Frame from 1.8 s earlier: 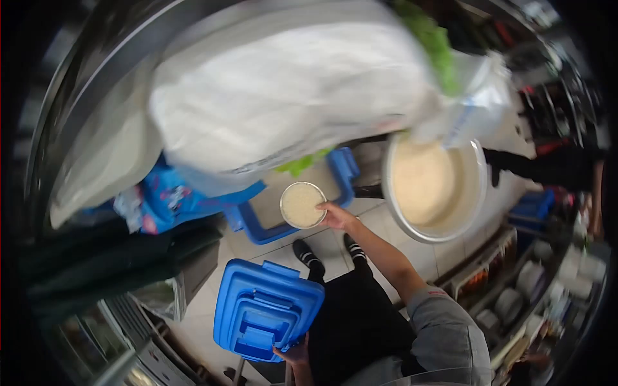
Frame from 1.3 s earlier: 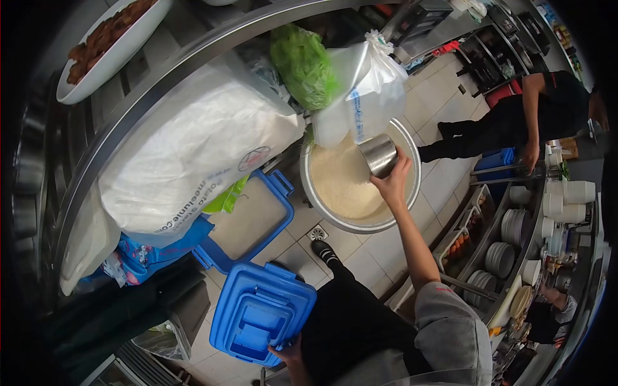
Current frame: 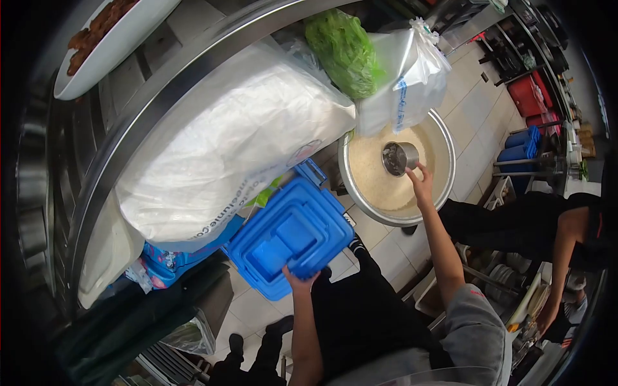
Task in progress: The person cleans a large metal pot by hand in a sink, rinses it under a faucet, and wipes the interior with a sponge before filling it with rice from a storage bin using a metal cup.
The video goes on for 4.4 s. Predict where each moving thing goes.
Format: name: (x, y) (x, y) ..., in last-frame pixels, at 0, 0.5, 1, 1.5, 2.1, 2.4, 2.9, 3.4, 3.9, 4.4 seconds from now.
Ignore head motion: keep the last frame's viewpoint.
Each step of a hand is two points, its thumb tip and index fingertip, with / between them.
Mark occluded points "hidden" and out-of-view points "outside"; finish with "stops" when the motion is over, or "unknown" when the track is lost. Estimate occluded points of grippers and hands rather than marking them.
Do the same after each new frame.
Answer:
small metal cup: (400, 158) (397, 171) stops
blue plastic bin lid: (288, 237) (278, 215) (278, 237) stops
large metal pot: (397, 167) (397, 167) (401, 162) (377, 218) (284, 368) (256, 369) (216, 384) outside outside outside
left hand: (283, 264)/(297, 256) (264, 233)/(278, 230) (357, 189)/(339, 187) (317, 233)/(303, 239) (181, 333)/(190, 332) (184, 352)/(189, 351) (197, 383)/(204, 380) outside outside outside
right hand: (407, 171)/(418, 168) (426, 180)/(429, 178) (448, 118)/(446, 121) (429, 156)/(425, 165) (393, 327)/(392, 321) (341, 330)/(350, 327) (225, 363)/(233, 362) (182, 367)/(186, 365) (162, 384)/(166, 381) outside

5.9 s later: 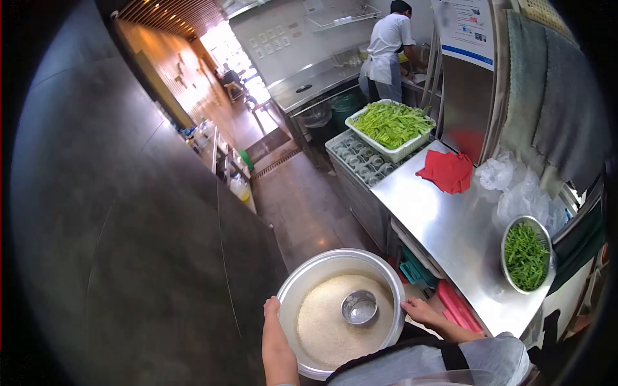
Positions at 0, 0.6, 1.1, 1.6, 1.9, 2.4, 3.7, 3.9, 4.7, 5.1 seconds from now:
small metal cup: (359, 308) (359, 308) (359, 308) (359, 308) (359, 308) (315, 67) hidden hidden hidden hidden
large metal pot: (340, 314) (275, 191) (276, 123) (294, 92) (299, 84) (319, 77) hidden hidden hidden hidden
left hand: (271, 296)/(271, 302) (225, 188)/(232, 200) (249, 122)/(251, 124) (273, 94)/(274, 94) (282, 84)/(283, 85) (298, 81)/(299, 79) (401, 186)/(409, 192) (528, 192)/(532, 191) (529, 170)/(522, 180) (546, 181)/(537, 180)
right hand: (401, 302)/(404, 308) (316, 170)/(320, 175) (309, 110)/(308, 115) (317, 80)/(318, 84) (320, 73)/(323, 77) (311, 75)/(313, 69) (281, 276)/(279, 278) (270, 294)/(268, 291) outside unknown

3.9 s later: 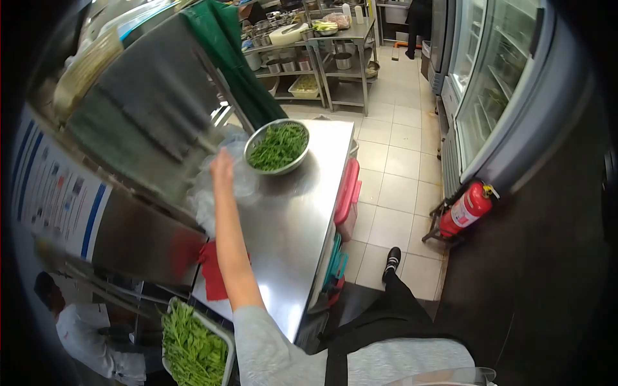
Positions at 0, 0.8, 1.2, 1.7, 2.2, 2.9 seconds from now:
left hand: (227, 158)/(224, 155) (200, 169)/(209, 179) (208, 147)/(208, 158) (224, 36)/(227, 30) (203, 37)/(194, 36) (156, 66)/(151, 66)
right hand: (460, 348)/(459, 352) (432, 113)/(432, 113) (410, 96)/(414, 99) (262, 52)/(258, 54) (244, 59)/(244, 61) (191, 87)/(192, 89)

